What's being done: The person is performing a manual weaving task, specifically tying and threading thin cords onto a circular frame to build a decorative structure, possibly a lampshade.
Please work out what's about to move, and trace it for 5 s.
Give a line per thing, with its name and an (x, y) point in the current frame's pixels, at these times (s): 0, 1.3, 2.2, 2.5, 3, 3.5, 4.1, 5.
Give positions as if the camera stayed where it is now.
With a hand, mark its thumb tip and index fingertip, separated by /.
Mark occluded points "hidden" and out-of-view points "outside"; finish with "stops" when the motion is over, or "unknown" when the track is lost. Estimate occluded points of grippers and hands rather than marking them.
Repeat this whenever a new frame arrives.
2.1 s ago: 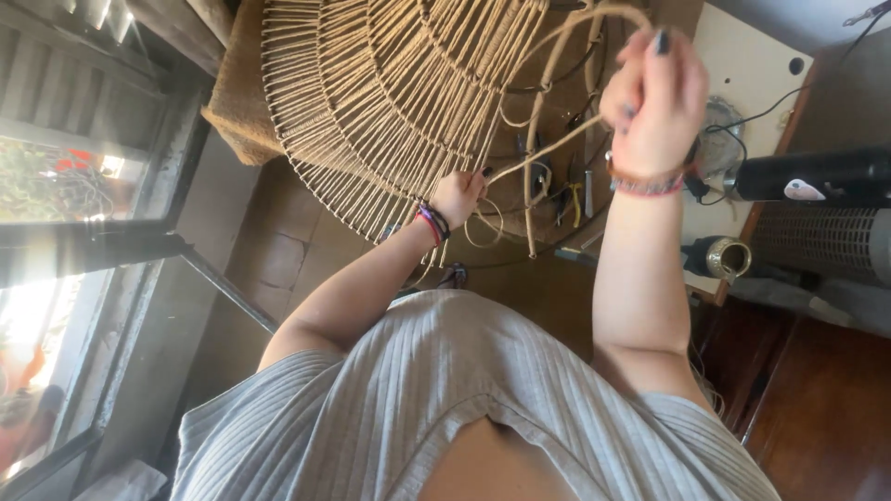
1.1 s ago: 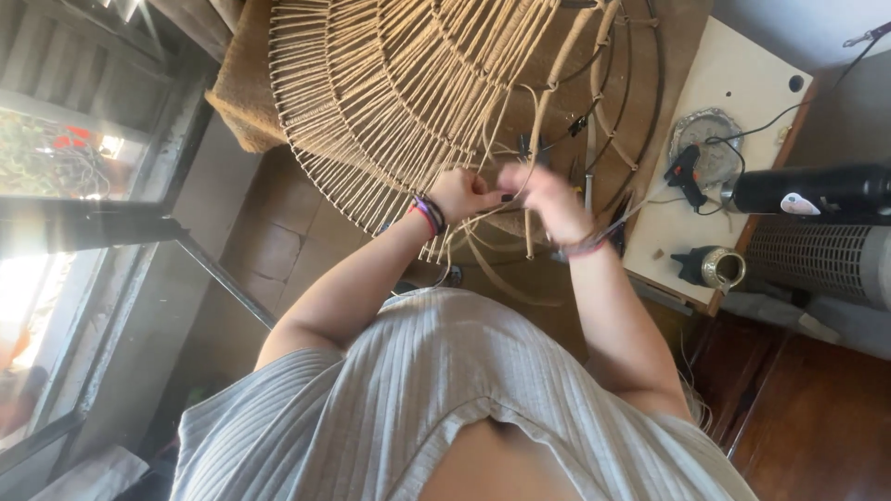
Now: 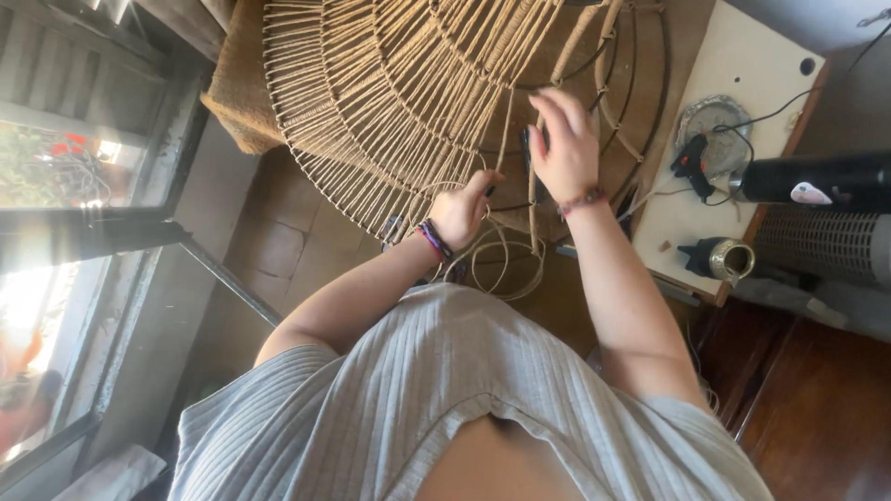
thin tan weaving cord: (490, 239) (484, 258) (524, 242) (508, 254) (517, 271) (492, 278) (514, 278) (502, 275)
left hand: (485, 196)/(498, 175) (475, 169)/(494, 175) (531, 174)/(531, 164) (481, 175)/(486, 168) (472, 192)/(483, 194) (464, 235)/(474, 240) (480, 241)/(491, 248) (475, 246)/(472, 257)
right hand: (536, 126)/(535, 101) (542, 141)/(528, 129) (515, 123)/(519, 115) (518, 258)/(507, 263) (615, 242)/(602, 237) (497, 270)/(493, 266) (506, 314)/(511, 322) (493, 251)/(484, 255)

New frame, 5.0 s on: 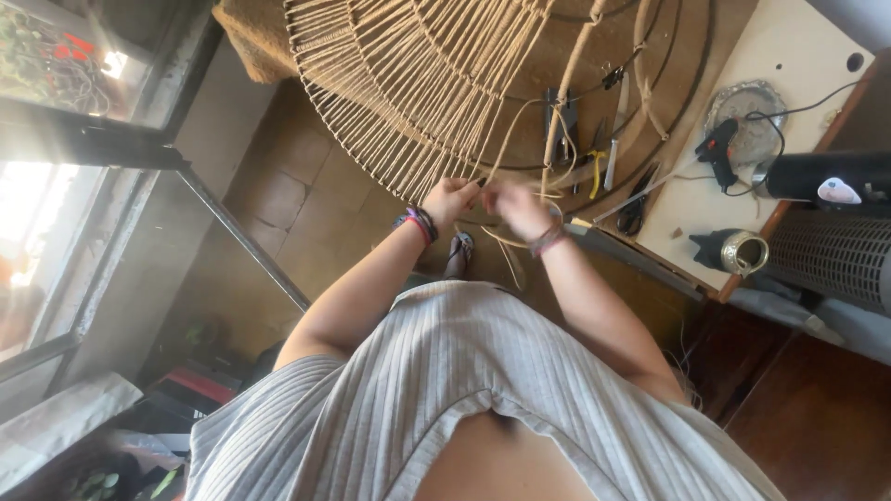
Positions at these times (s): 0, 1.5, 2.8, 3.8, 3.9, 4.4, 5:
thin tan weaving cord: (501, 223) (500, 208) (481, 166) (475, 236) (479, 238) (475, 228) (485, 225)
left hand: (477, 191)/(472, 202) (470, 167)/(474, 165) (487, 190)/(488, 176) (472, 218)/(473, 231) (470, 217)/(479, 229) (450, 215)/(461, 218) (457, 240)/(448, 237)
right hand: (494, 194)/(485, 198) (521, 171)/(502, 172) (506, 139)/(501, 138) (459, 286)/(458, 289) (471, 263)/(472, 261) (502, 197)/(509, 195) (504, 205)/(489, 220)

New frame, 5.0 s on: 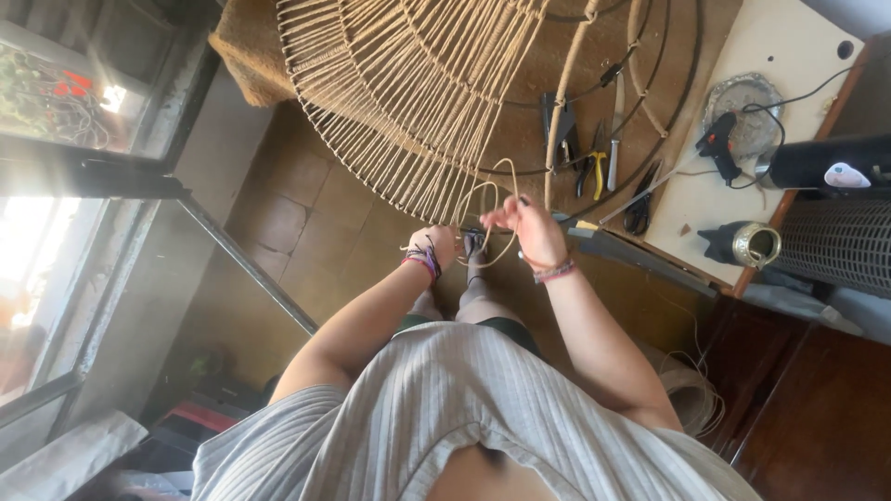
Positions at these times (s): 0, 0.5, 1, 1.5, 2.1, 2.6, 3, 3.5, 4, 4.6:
thin tan weaving cord: (487, 230) (486, 247) (487, 259) (493, 258) (481, 230) (490, 217) (490, 206) (488, 213) (475, 229) (468, 223)
left hand: (460, 247)/(450, 245) (473, 254)/(453, 253) (475, 251)/(461, 251) (471, 257)/(458, 252) (461, 228)/(473, 236) (461, 224)/(468, 230) (461, 224)/(468, 231) (458, 228)/(467, 233) stops
right hand: (507, 206)/(493, 222) (506, 215)/(486, 218) (524, 209)/(501, 201) (504, 236)/(487, 231) (511, 218)/(495, 213) (496, 195)/(490, 196) (511, 218)/(506, 212) (504, 217)/(498, 213) (497, 212)/(493, 212) (480, 214)/(479, 213)

